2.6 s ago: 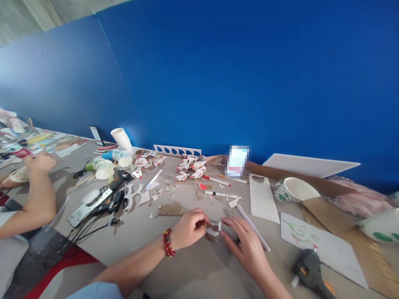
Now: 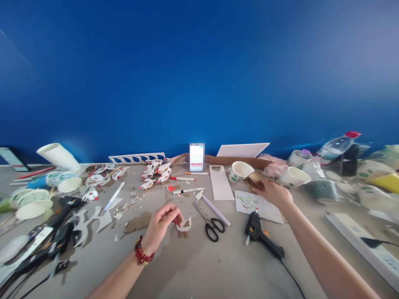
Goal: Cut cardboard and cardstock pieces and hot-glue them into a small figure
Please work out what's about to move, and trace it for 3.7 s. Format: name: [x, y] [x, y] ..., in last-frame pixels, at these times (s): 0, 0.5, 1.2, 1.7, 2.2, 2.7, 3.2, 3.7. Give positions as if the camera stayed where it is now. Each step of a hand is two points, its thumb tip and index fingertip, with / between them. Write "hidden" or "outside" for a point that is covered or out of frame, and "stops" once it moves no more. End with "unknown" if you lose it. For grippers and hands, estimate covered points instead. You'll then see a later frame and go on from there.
brown cardboard sheet: [257, 179] [256, 183] [260, 177] [240, 186] [191, 208] [184, 215] [191, 207] [287, 185]
small thin cardboard strip: hidden hidden hidden [192, 227] hidden hidden hidden [186, 210]
left hand: [179, 209]/[180, 219] [179, 229]/[186, 227] [178, 229]/[182, 230] [188, 222]/[187, 223] [187, 211]/[187, 212] [182, 210]/[180, 208] stops
right hand: [255, 187]/[262, 184] [261, 187]/[261, 186] [269, 184]/[270, 187] [257, 202]/[248, 196] [215, 223]/[202, 220] [197, 231]/[198, 216] [204, 218]/[204, 220] [297, 194]/[298, 191]

